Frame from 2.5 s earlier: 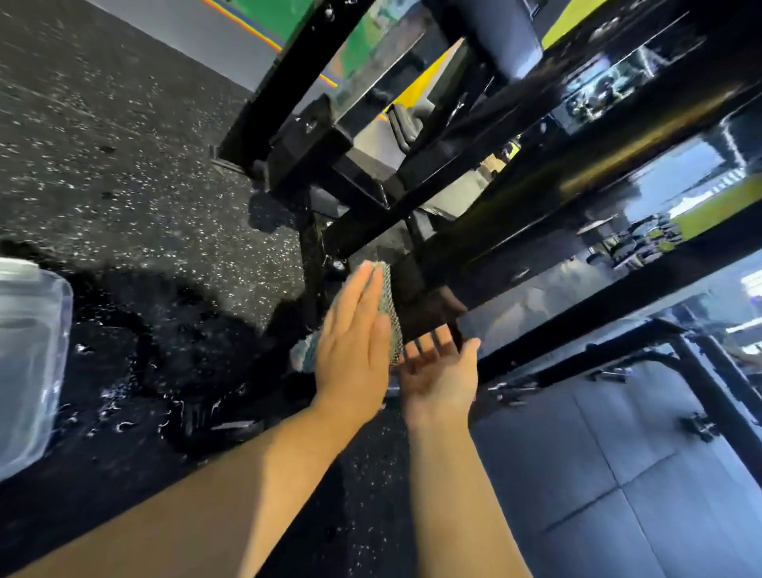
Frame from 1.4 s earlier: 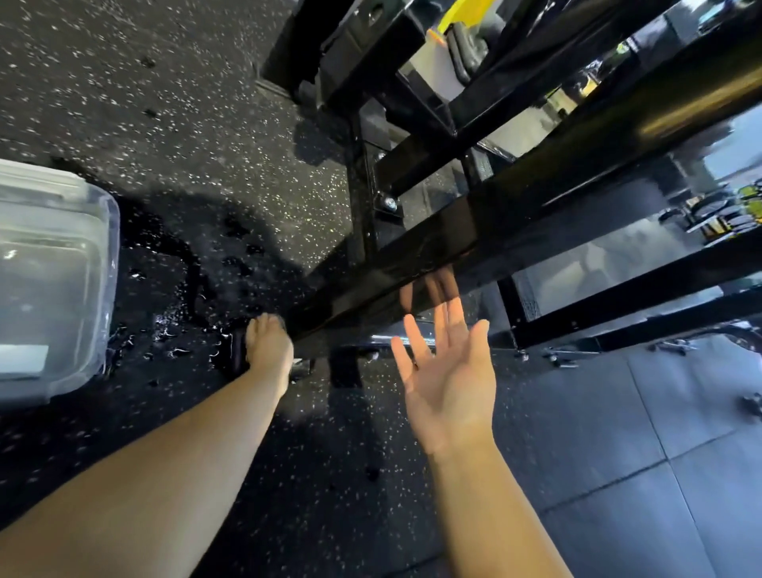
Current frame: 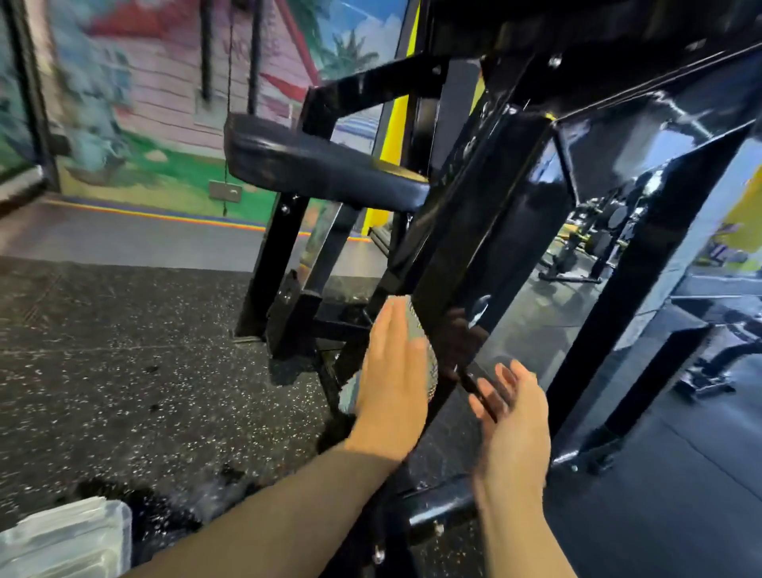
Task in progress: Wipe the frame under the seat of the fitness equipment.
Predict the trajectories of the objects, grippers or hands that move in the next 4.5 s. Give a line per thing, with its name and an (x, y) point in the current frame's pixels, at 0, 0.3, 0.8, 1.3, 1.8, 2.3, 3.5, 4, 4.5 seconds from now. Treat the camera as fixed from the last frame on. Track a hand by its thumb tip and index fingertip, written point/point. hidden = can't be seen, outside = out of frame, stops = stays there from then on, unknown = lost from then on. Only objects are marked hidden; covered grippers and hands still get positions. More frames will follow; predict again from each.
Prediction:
green-gray cleaning cloth: (417, 348) (468, 240) (525, 299) (481, 301) (466, 330) (462, 341) hidden hidden hidden
left hand: (416, 327)/(400, 283) (466, 240)/(499, 184) (514, 268)/(546, 264) (442, 248)/(467, 244) (437, 254)/(465, 258) (435, 261)/(450, 261) unknown
right hand: (507, 356)/(492, 353) (546, 275)/(553, 249) (561, 279)/(597, 248) (459, 311)/(520, 282) (449, 333)/(507, 311) (447, 349)/(506, 323) unknown

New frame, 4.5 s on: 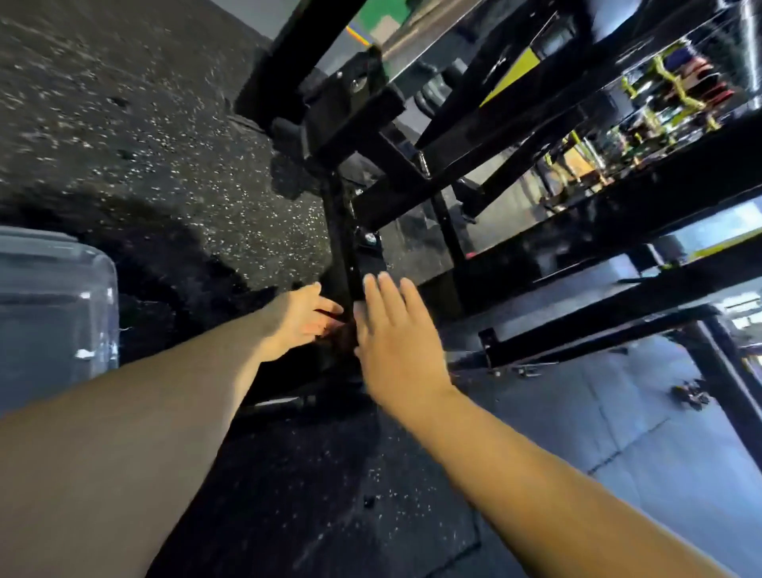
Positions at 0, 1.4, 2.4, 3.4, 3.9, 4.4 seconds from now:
green-gray cleaning cloth: hidden (547, 298) outside outside outside outside
left hand: (322, 286)/(346, 315) (491, 220)/(512, 227) outside outside outside outside
right hand: (350, 341)/(350, 286) (534, 292)/(609, 297) outside outside outside outside

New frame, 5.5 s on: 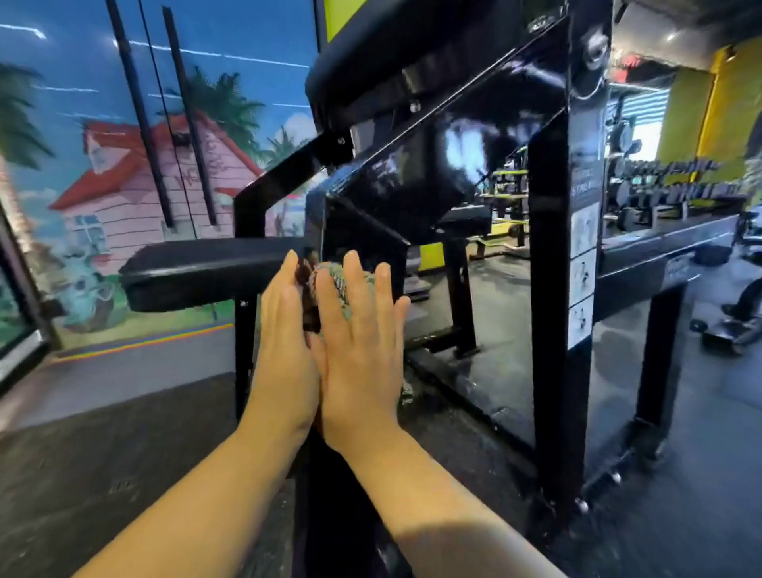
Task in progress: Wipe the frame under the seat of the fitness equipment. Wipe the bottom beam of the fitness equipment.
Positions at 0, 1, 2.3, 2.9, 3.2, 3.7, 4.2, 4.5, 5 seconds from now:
green-gray cleaning cloth: (338, 288) hidden hidden hidden (512, 510) (518, 508) (521, 517) hidden hidden
left hand: (290, 277)/(295, 248) outside outside outside/(426, 570) outside/(426, 564) outside/(429, 569) outside/(429, 566) outside outside
right hand: (309, 319)/(322, 261) outside outside/(427, 573) outside/(438, 568) (511, 519)/(516, 512) (518, 521)/(517, 512) (522, 536)/(519, 516) outside/(430, 569) (458, 562)/(463, 542)

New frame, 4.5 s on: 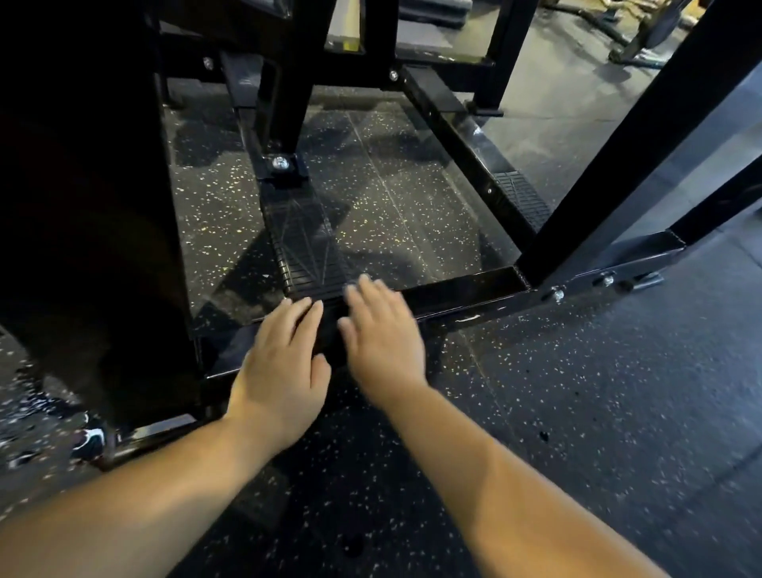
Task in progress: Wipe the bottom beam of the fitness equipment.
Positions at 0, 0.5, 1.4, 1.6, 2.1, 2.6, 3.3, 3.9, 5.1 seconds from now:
green-gray cleaning cloth: hidden hidden hidden (404, 293) (432, 291) (506, 309) (440, 327) (520, 301) (475, 314)
left hand: (323, 346)/(315, 306) (261, 411)/(247, 369) (160, 433)/(187, 400) (248, 406)/(272, 379) (378, 303)/(376, 269) (382, 300)/(388, 277) (377, 303)/(386, 274) (383, 302)/(391, 281) (392, 300)/(391, 273)
right hand: (342, 313)/(352, 285) (392, 288)/(406, 272) (238, 379)/(230, 340) (405, 306)/(407, 290) (408, 303)/(451, 287) (496, 295)/(520, 312) (440, 314)/(466, 326) (514, 290)/(525, 308) (468, 309)/(494, 314)

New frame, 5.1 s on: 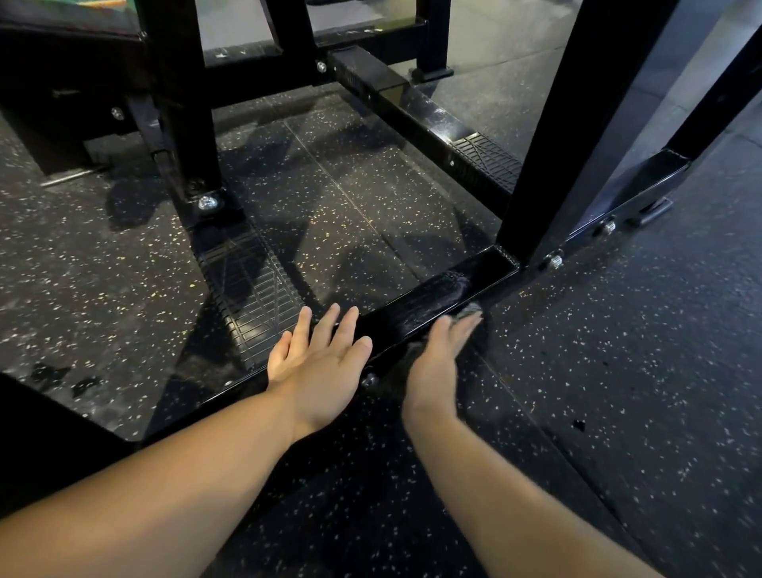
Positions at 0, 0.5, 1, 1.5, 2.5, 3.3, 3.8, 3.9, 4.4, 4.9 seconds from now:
green-gray cleaning cloth: (464, 315) (424, 336) (407, 356) (443, 279) (478, 253) (480, 310) (416, 346) (450, 326) (304, 385) (289, 427)
left hand: (360, 331)/(355, 297) (359, 333)/(355, 298) (359, 335)/(354, 299) (363, 333)/(357, 300) (351, 335)/(355, 301) (357, 336)/(353, 296) (355, 325)/(356, 299) (346, 305)/(343, 289) (201, 524)/(194, 448) outside/(186, 457)
right hand: (454, 313)/(487, 307) (407, 324)/(450, 328) (408, 340)/(441, 319) (461, 266)/(472, 220) (455, 273)/(458, 245) (481, 310)/(515, 288) (414, 339)/(450, 329) (435, 322)/(471, 317) (279, 408)/(330, 377) (256, 439)/(319, 407)

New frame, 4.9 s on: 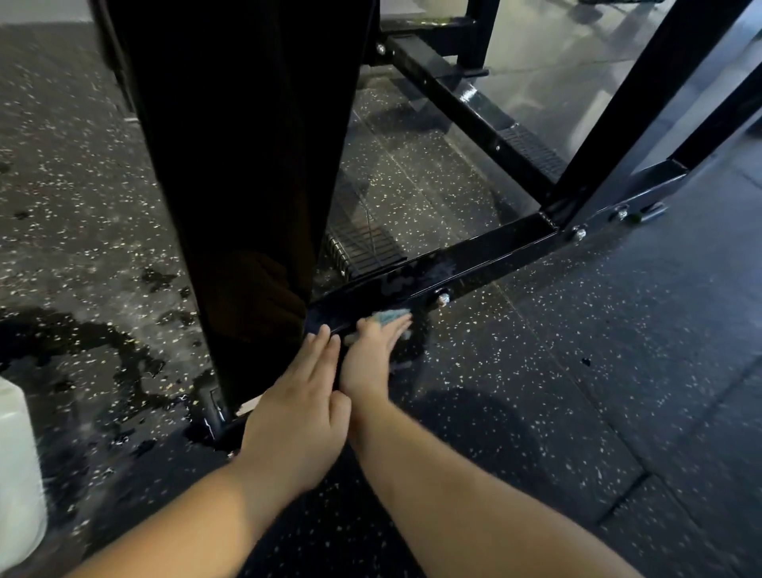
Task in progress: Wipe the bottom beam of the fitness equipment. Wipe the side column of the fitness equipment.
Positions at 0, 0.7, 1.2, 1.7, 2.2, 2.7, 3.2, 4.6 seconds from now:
green-gray cleaning cloth: (387, 319) (400, 312) (335, 356) (253, 399) (225, 385) (166, 342) (245, 363) hidden
left hand: (338, 379)/(338, 314) (344, 371)/(351, 311) (176, 365)/(196, 358) (215, 379)/(238, 320) (189, 330)/(220, 296) (133, 308)/(214, 311) (194, 345)/(209, 323) unknown
right hand: (368, 321)/(406, 311) (384, 295)/(423, 306) (290, 346)/(343, 327) (287, 331)/(286, 340) (276, 326)/(259, 318) (179, 351)/(140, 353) (252, 295)/(237, 289) unknown

